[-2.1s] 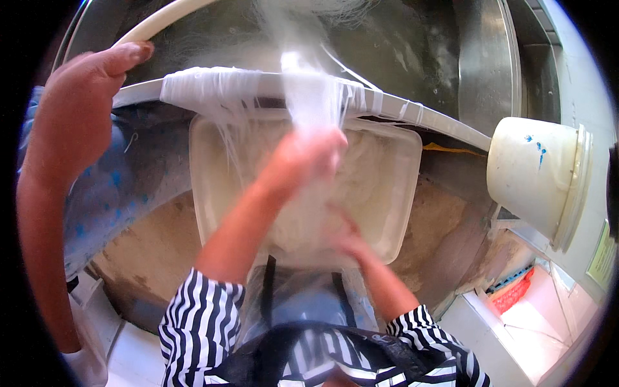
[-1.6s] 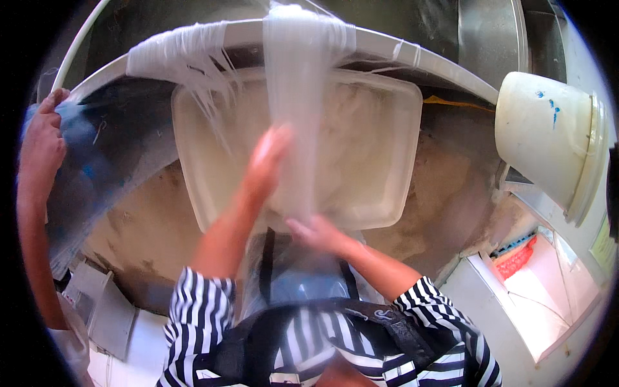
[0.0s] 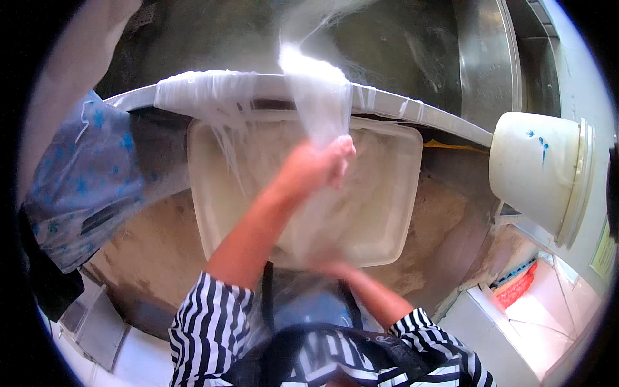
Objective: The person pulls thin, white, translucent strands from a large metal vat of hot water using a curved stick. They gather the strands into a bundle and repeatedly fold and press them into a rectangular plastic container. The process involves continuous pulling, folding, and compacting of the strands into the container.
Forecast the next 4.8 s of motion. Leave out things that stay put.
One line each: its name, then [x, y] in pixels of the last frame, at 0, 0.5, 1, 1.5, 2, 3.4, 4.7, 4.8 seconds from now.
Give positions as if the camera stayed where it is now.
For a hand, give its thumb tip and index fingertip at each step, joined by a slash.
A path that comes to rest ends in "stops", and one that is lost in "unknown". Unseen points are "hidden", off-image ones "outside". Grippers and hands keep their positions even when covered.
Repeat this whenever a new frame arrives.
bundle of white translucent noodle strands: [321, 121] [348, 154] [359, 173] [383, 162] [364, 176] [315, 125] [324, 131] [325, 132]
left hand: [338, 158]/[348, 168] [304, 206]/[310, 195] [323, 263]/[315, 259] [373, 225]/[371, 230] [353, 172]/[359, 173] [325, 150]/[334, 163] [339, 152]/[350, 162] [351, 150]/[361, 162]
right hand: [303, 255]/[307, 238] [314, 238]/[311, 243] [384, 128]/[346, 128] [384, 213]/[373, 201] [326, 248]/[325, 240] [296, 235]/[296, 226] [309, 246]/[308, 240] [312, 246]/[311, 237]

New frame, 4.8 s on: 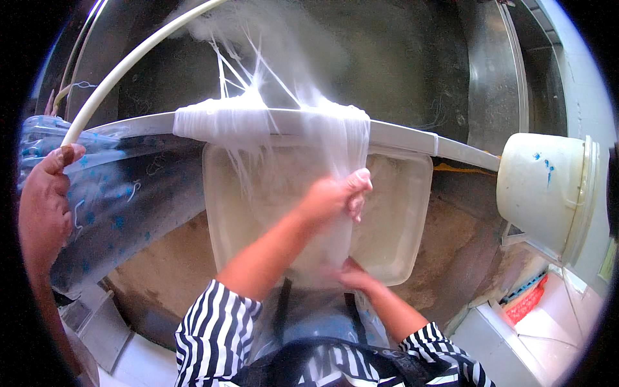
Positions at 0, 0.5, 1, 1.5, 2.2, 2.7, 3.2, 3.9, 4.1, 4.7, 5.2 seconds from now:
bundle of white translucent noodle strands: [339, 160] [366, 177] [358, 189] [356, 192] [356, 161] [341, 176] [306, 209] [323, 275] [319, 274] [357, 289] [369, 296]
left hand: [363, 181]/[372, 192] [345, 291]/[344, 292] [333, 294]/[327, 296] [331, 289]/[318, 287] [367, 186]/[372, 194] [331, 284]/[327, 293] [318, 287]/[316, 297] [334, 287]/[328, 296] [322, 266]/[319, 281] [329, 188]/[344, 198] [376, 261]/[370, 242]
right hand: [323, 269]/[323, 259] [356, 216]/[348, 222] [341, 270]/[342, 272] [344, 156]/[350, 131] [347, 234]/[351, 222] [331, 203]/[322, 206] [338, 179]/[353, 144] [401, 207]/[405, 202] [385, 234]/[382, 232] [353, 356]/[332, 319] [343, 297]/[364, 260]

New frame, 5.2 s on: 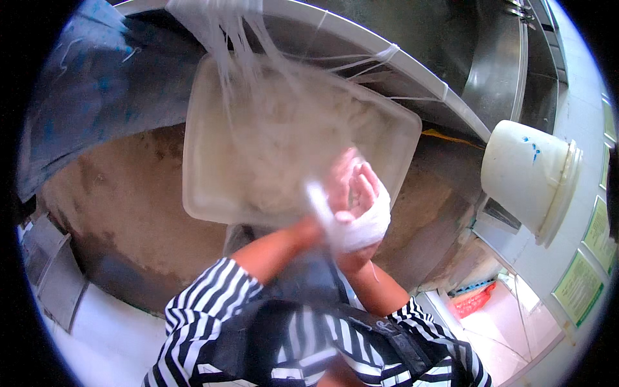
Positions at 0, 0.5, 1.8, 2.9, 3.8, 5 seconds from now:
bundle of white translucent noodle strands: [358, 224] [366, 173] [343, 192] [263, 37] [332, 83] [340, 84]
left hand: [362, 193]/[359, 170] [326, 202]/[317, 191] [332, 181]/[332, 163] [286, 70]/[273, 60] [351, 152]/[359, 152] [258, 133]/[253, 121]
right hand: [339, 213]/[363, 175] [353, 193]/[348, 155] [354, 211]/[359, 196] [314, 91]/[314, 72] [361, 125]/[348, 128] [329, 136]/[314, 124]

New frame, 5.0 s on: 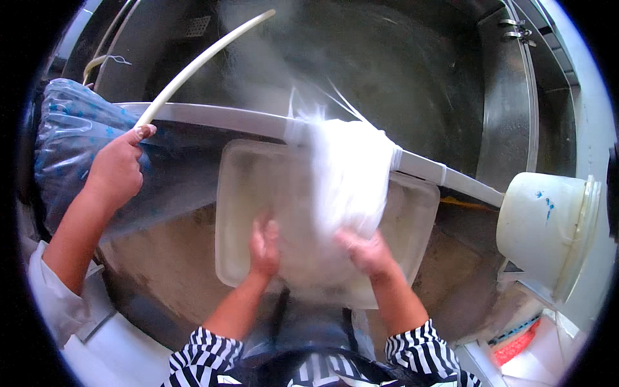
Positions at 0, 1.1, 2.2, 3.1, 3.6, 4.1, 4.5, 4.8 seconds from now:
bundle of white translucent noodle strands: [350, 184] [380, 198] [404, 187] [444, 195] [352, 185] [365, 190] [388, 197] [378, 192]
left hand: [281, 228]/[280, 211] [391, 265]/[384, 269] [420, 222]/[425, 224] [403, 260]/[392, 241] [381, 225]/[391, 236] [360, 168]/[378, 171] [371, 280]/[367, 274] [389, 177]/[402, 191]
right hand: [338, 236]/[329, 222] [419, 203]/[393, 195] [417, 224]/[407, 213] [461, 204]/[440, 213] [420, 221]/[409, 194] [351, 263]/[348, 250] [408, 174]/[375, 180] [358, 260]/[360, 250]

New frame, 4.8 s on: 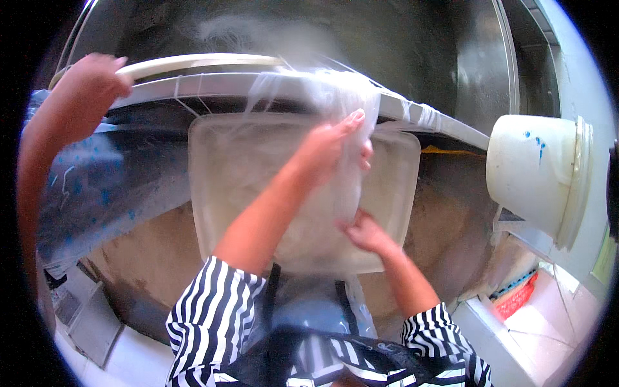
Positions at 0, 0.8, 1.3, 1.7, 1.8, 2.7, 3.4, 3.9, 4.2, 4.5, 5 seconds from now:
bundle of white translucent noodle strands: [348, 145] [335, 129] [319, 141] [335, 114] [324, 139] [303, 115] [320, 118] [302, 175] [335, 175] [304, 167] [315, 188]
left hand: [354, 122]/[373, 139] [361, 188]/[367, 193] [312, 131]/[337, 137] [301, 220]/[295, 216] [271, 190]/[258, 179] [327, 134]/[341, 138] [341, 140]/[353, 153] [288, 179]/[304, 175] [352, 235]/[352, 232] [246, 227]/[244, 218] [319, 259]/[313, 254]
right hand: [339, 223]/[340, 212] [394, 170]/[375, 160] [312, 229]/[315, 217] [329, 130]/[316, 144] [310, 185]/[308, 195] [329, 223]/[337, 205] [345, 187]/[345, 176] [296, 260]/[296, 263] [359, 192]/[348, 182] [287, 196]/[285, 206] [325, 129]/[303, 132]

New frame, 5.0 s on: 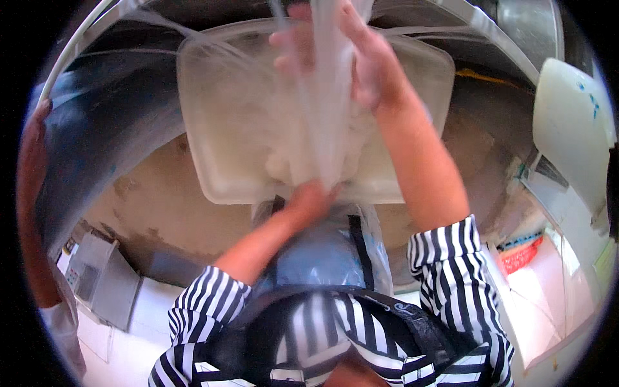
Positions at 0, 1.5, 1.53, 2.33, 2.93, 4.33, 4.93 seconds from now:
bundle of white translucent noodle strands: [329, 97] [318, 6] [319, 14] [321, 35] [337, 34] [360, 29] [325, 23]
left hand: [334, 187]/[327, 181] [300, 165]/[294, 149] [294, 152]/[289, 136] [315, 49]/[334, 52] [317, 83]/[330, 79] [324, 119]/[314, 101] [311, 137]/[304, 125]
right hand: [341, 14]/[310, 23] [301, 22]/[284, 37] [298, 47]/[288, 65] [311, 145]/[311, 142] [320, 125]/[319, 128] [344, 108]/[343, 111] [304, 28]/[295, 43]

